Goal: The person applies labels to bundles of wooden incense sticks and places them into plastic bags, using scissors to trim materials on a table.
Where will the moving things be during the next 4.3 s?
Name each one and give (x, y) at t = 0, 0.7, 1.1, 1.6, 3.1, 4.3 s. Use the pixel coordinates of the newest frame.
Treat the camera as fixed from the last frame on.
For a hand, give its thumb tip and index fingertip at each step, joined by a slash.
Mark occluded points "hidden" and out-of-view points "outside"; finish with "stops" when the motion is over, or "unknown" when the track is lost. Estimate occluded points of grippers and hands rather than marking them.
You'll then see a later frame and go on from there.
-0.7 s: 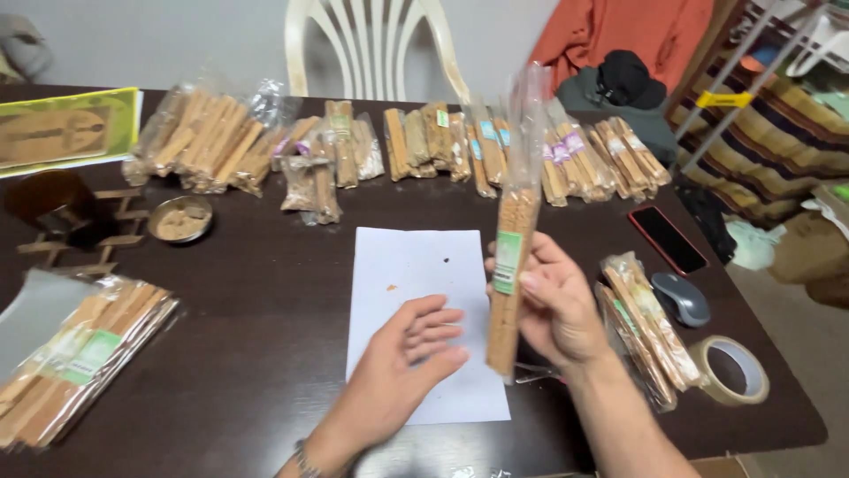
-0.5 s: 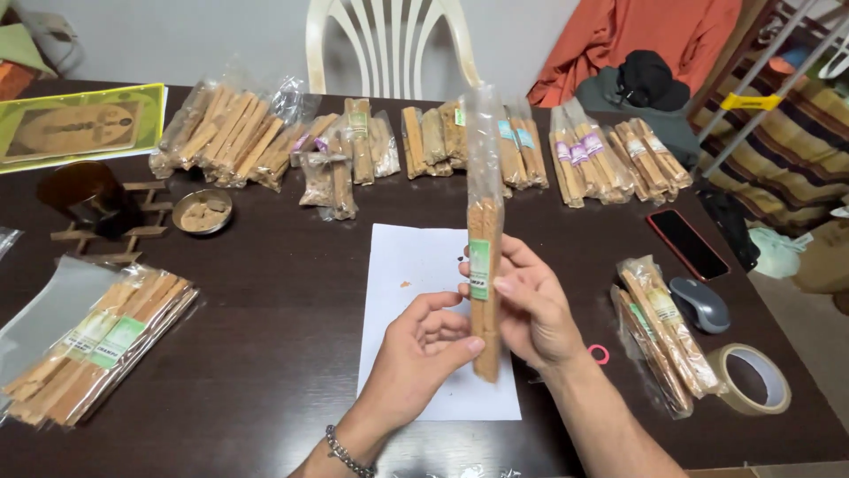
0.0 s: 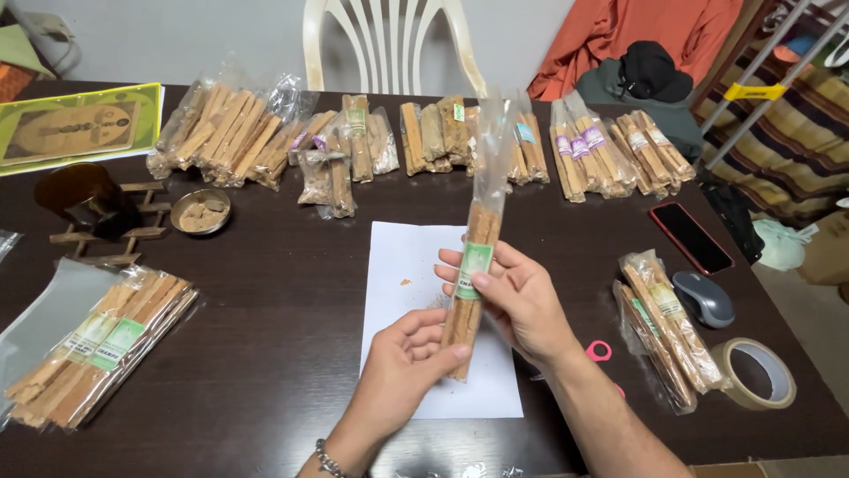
bagged incense stick bundle with green label: (472, 281) (465, 308) (464, 325) (460, 338) (436, 311) (464, 414)
left hand: (468, 351)/(457, 317) (455, 374)/(451, 347) (468, 370)/(459, 373) (458, 385)/(457, 387) (435, 392)/(435, 355) (451, 408)/(479, 424)
right hand: (474, 276)/(460, 245) (477, 264)/(462, 248) (482, 222)/(458, 233) (493, 254)/(459, 231) (438, 283)/(430, 260) (481, 410)/(466, 372)

